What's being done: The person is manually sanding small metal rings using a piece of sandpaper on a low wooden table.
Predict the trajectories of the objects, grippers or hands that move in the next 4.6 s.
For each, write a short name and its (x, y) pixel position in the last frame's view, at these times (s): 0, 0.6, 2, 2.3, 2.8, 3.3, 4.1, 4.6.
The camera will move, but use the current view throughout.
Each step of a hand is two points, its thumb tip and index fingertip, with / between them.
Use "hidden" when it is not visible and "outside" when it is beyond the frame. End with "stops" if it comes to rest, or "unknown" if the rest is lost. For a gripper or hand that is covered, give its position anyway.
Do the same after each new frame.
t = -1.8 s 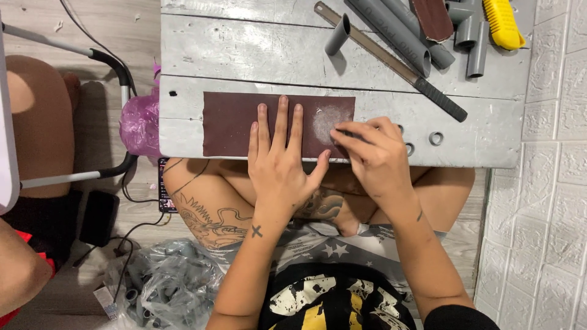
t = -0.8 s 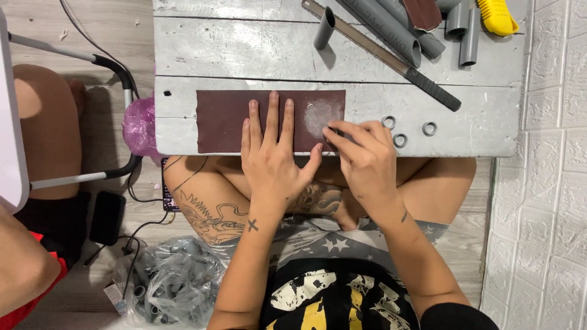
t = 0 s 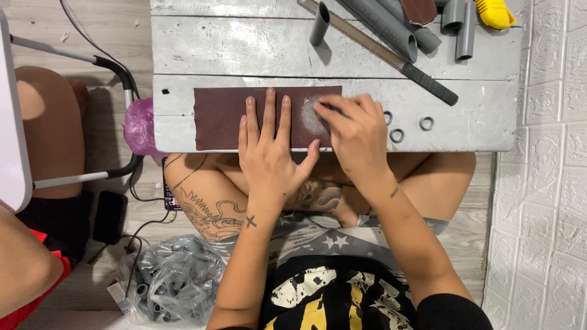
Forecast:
small grey ring: (320, 105) (319, 100) (321, 127) (328, 115) (322, 116) (318, 121) (318, 109) (325, 102)
right hand: (327, 110)/(315, 107) (326, 109)/(315, 104) (321, 128)/(310, 124) (331, 115)/(319, 113) (326, 118)/(314, 115) (320, 121)/(309, 119) (318, 109)/(308, 108) (330, 105)/(318, 103)

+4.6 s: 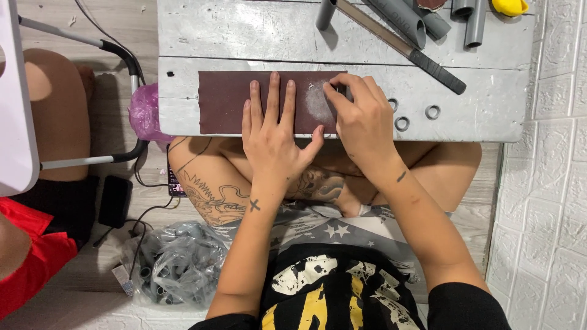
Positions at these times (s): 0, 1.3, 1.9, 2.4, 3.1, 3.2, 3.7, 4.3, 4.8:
small grey ring: (333, 87) (341, 116) (338, 110) (337, 117) (342, 96) (346, 81) (345, 92) (337, 82) (332, 98)
right hand: (338, 90)/(325, 88) (346, 117)/(332, 115) (343, 113)/(330, 108) (339, 119)/(327, 114) (347, 102)/(333, 99) (349, 84)/(337, 80) (349, 99)/(337, 94) (340, 86)/(329, 83) (335, 103)/(323, 98)

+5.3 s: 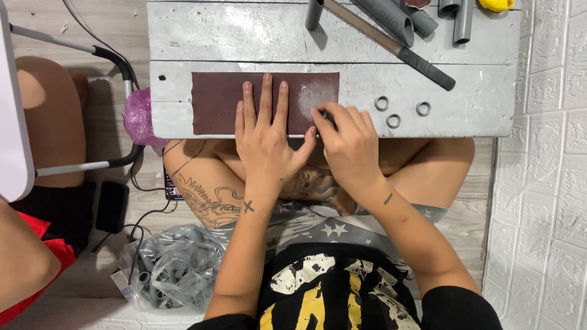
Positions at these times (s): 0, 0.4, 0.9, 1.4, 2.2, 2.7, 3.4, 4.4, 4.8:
small grey ring: (322, 113) (318, 111) (319, 116) (316, 113) (320, 114) (319, 105) (321, 108) (412, 127) (400, 124)
left hand: (313, 127)/(285, 82) (313, 128)/(284, 82) (314, 129)/(285, 83) (314, 130)/(284, 83) (316, 128)/(286, 83) (315, 128)/(285, 83) (316, 132)/(285, 88) outside outside
right hand: (321, 116)/(311, 111) (320, 113)/(308, 110) (320, 118)/(309, 115) (318, 116)/(306, 113) (323, 116)/(310, 113) (321, 107)/(309, 105) (324, 109)/(315, 104) (412, 137)/(421, 119) (400, 130)/(405, 113)

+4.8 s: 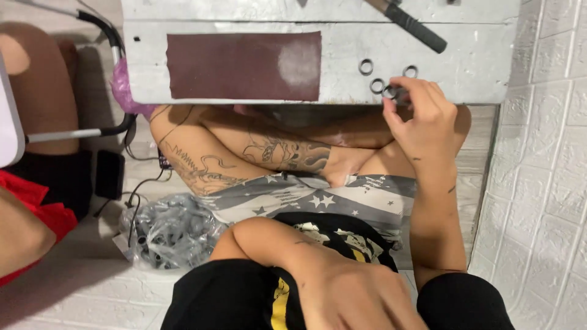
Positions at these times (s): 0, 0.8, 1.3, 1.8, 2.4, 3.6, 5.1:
small grey ring: (390, 93) (401, 87) (390, 74) (304, 68) (300, 58) (321, 64) (308, 74)
left hand: outside (360, 104)/(370, 85) (305, 93)/(270, 38) (307, 99)/(272, 38) stops
right hand: (390, 100)/(394, 80) (398, 92)/(395, 85) (389, 83)/(383, 73) (305, 77)/(297, 70) (305, 65)/(295, 61) (326, 69)/(315, 68) (312, 72)/(302, 74)

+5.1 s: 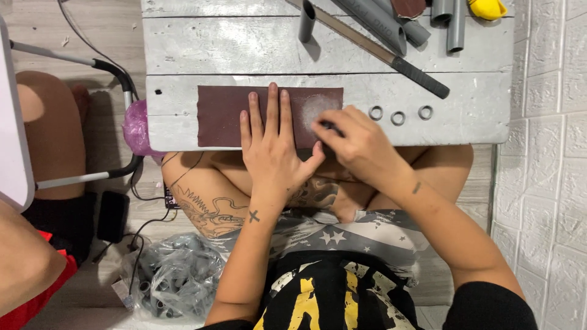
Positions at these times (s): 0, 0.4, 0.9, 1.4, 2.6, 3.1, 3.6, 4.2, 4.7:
small grey ring: (320, 125) (330, 122) (329, 121) (326, 125) hidden (431, 126) (399, 125) (387, 124) (384, 124)
small grey ring: (376, 113) (376, 113) (376, 113) (376, 113) (376, 113) (386, 93) (378, 92) stops
small grey ring: (397, 118) (397, 118) (397, 118) (397, 118) (397, 118) (397, 118) (377, 124) (365, 127) (365, 127)
left hand: (318, 146)/(286, 92) (318, 145)/(286, 93) (318, 145)/(286, 92) (318, 145)/(286, 91) (326, 121)/(320, 78) (386, 100)/(411, 68) (385, 126)/(396, 97) (341, 129)/(344, 105) (295, 138)/(271, 102)
right hand: (325, 124)/(314, 125) (338, 124)/(325, 121) (335, 124)/(322, 120) (331, 127)/(318, 124) (475, 288)/(464, 299) (427, 130)/(432, 116) (401, 125)/(397, 117) (391, 126)/(384, 126) (390, 130)/(381, 126)

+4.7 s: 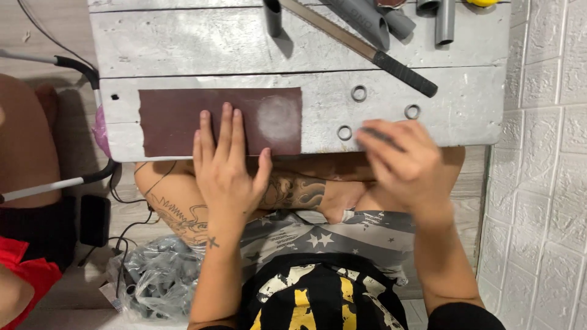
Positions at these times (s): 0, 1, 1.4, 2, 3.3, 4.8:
small grey ring: (362, 132) (264, 132) (276, 132) (263, 124) (262, 121) (281, 126)
right hand: (369, 139)/(359, 135) (274, 135)/(259, 137) (285, 132)/(272, 135) (276, 129)/(260, 129) (273, 125)/(259, 127) (289, 132)/(278, 132)

